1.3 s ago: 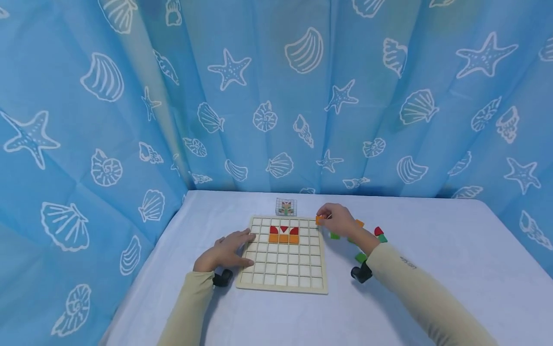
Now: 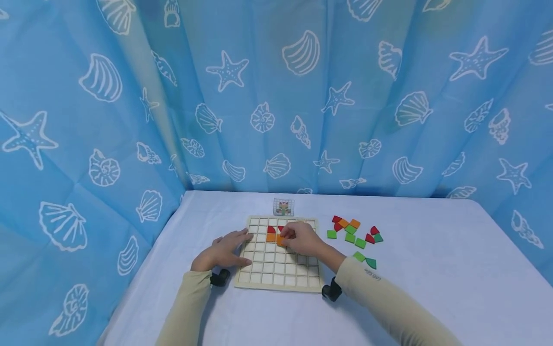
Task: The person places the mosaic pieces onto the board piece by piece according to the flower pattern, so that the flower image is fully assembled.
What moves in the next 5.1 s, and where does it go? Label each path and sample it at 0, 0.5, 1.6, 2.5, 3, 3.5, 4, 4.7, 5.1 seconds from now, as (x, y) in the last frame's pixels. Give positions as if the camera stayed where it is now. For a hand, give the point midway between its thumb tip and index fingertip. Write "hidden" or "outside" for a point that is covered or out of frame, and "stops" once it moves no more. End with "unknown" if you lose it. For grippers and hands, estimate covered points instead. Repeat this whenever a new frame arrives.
right hand: (285, 237) (284, 243) (284, 244) (293, 238) (331, 232) (355, 239) (363, 251) (367, 257) (371, 257)

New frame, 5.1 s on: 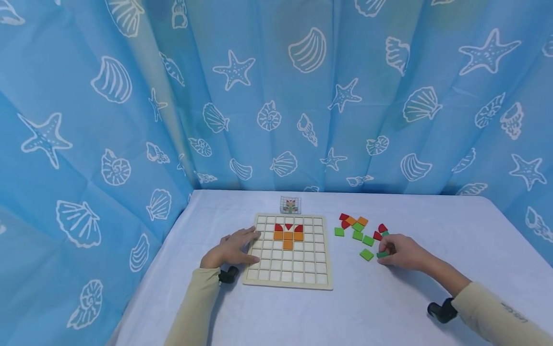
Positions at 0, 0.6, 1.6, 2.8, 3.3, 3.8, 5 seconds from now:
dark green quarter-circle tile: (382, 255) (378, 233) (328, 214) (296, 227) (286, 236) (278, 242) (276, 243)
right hand: (379, 255) (372, 234) (327, 215) (298, 226) (287, 232) (280, 237) (279, 241)

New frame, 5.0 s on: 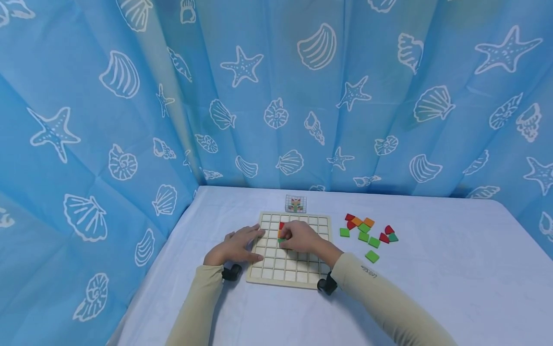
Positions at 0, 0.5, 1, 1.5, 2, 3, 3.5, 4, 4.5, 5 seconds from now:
right hand: (284, 240) (285, 237) (299, 233) (327, 227) (344, 227) (391, 226) (391, 238) (392, 238) (395, 240) (391, 231)

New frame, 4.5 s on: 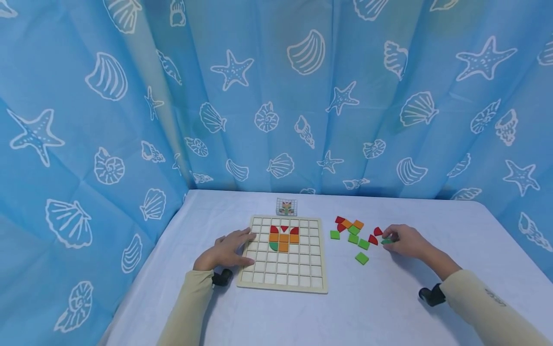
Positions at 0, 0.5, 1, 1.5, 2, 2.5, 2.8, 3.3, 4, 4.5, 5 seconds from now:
dark green quarter-circle tile: (387, 241) (386, 233) (369, 228) (346, 224) (328, 229) (312, 234) (304, 238) (297, 246) stops
right hand: (383, 241) (380, 232) (367, 222) (346, 220) (330, 224) (315, 227) (306, 231) (299, 238) (297, 241) stops

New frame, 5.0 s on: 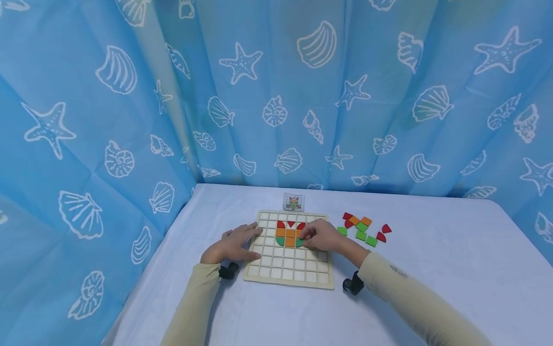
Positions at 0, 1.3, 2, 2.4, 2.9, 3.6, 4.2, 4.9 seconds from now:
right hand: (304, 240) (304, 239) (327, 224) (343, 224) (350, 226) (344, 226) (340, 228) (339, 231)

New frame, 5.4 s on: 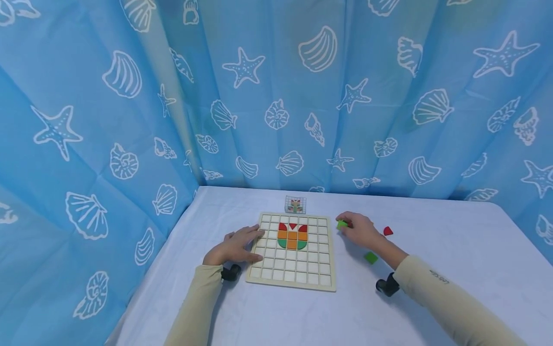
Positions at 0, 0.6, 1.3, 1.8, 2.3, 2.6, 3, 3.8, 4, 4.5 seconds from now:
light green square tile: (342, 225) (329, 228) (307, 238) (293, 251) stops
right hand: (339, 222) (325, 225) (306, 235) (296, 244) (293, 248) (293, 251) (293, 251) (298, 246) (306, 243) (326, 232)

